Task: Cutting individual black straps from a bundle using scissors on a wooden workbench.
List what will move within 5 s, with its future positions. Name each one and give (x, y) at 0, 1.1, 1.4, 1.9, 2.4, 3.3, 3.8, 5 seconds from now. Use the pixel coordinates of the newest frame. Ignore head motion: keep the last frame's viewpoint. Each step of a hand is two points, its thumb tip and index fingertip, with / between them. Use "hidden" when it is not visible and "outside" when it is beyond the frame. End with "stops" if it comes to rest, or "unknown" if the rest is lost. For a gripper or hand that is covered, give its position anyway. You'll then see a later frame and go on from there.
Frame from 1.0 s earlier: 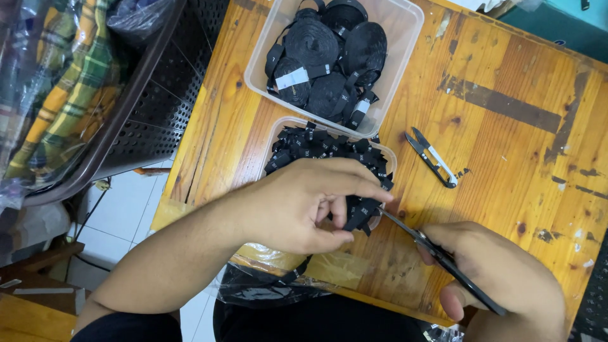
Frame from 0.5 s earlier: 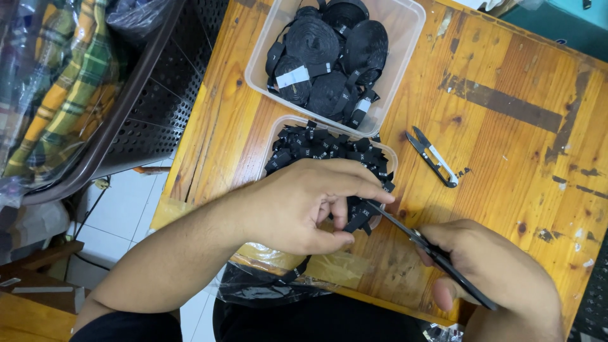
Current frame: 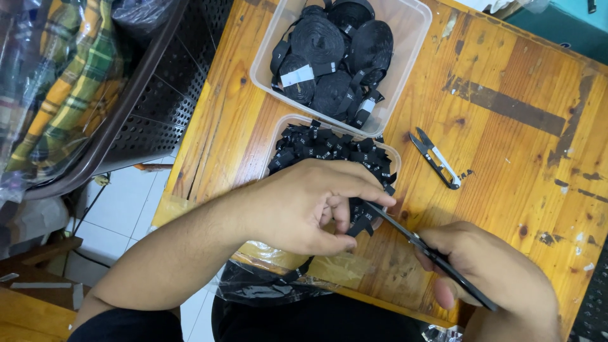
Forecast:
large black scissors: (430, 253) (439, 252) (443, 240) (452, 217) (442, 256) (449, 256) (449, 255) (431, 258)
long black label strap: (355, 222) (304, 256) (310, 243) (322, 243) (321, 241) (320, 242) (318, 239) (322, 249)
left hand: (354, 245)/(391, 204) (344, 221)/(386, 178) (337, 191)/(376, 170) (364, 199)/(383, 178) (369, 197)/(376, 172) (366, 200)/(376, 171) (362, 191)/(370, 162) (367, 226)/(385, 184)
right hand: (424, 274)/(443, 273) (476, 304)/(448, 266) (472, 285)/(445, 259) (426, 228)/(425, 236) (479, 308)/(438, 268) (467, 285)/(443, 277) (489, 307)/(448, 274) (456, 293)/(428, 275)

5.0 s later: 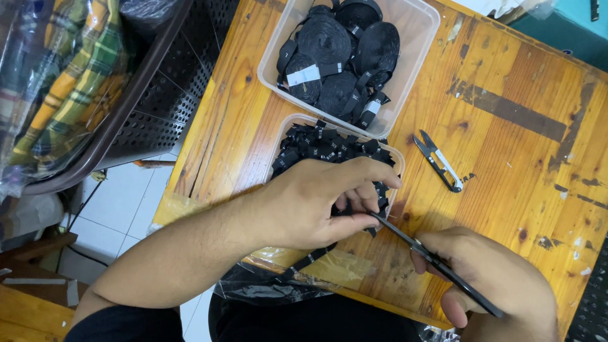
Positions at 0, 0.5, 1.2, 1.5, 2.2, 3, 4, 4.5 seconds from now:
long black label strap: (327, 249) (331, 249) (324, 251) (323, 250) (325, 254) (307, 254) stops
left hand: (373, 227)/(392, 185) (376, 234)/(394, 208) (381, 230)/(378, 226) (383, 228)/(379, 227) (382, 232)/(389, 223) (379, 224)/(379, 226) (375, 226)/(371, 227) (374, 223)/(371, 223)
right hand: (457, 295)/(429, 277) (453, 319)/(426, 278) (457, 300)/(427, 282) (455, 302)/(425, 282) (440, 305)/(421, 278) (418, 277)/(425, 284) (503, 315)/(431, 289) (428, 285)/(428, 285)

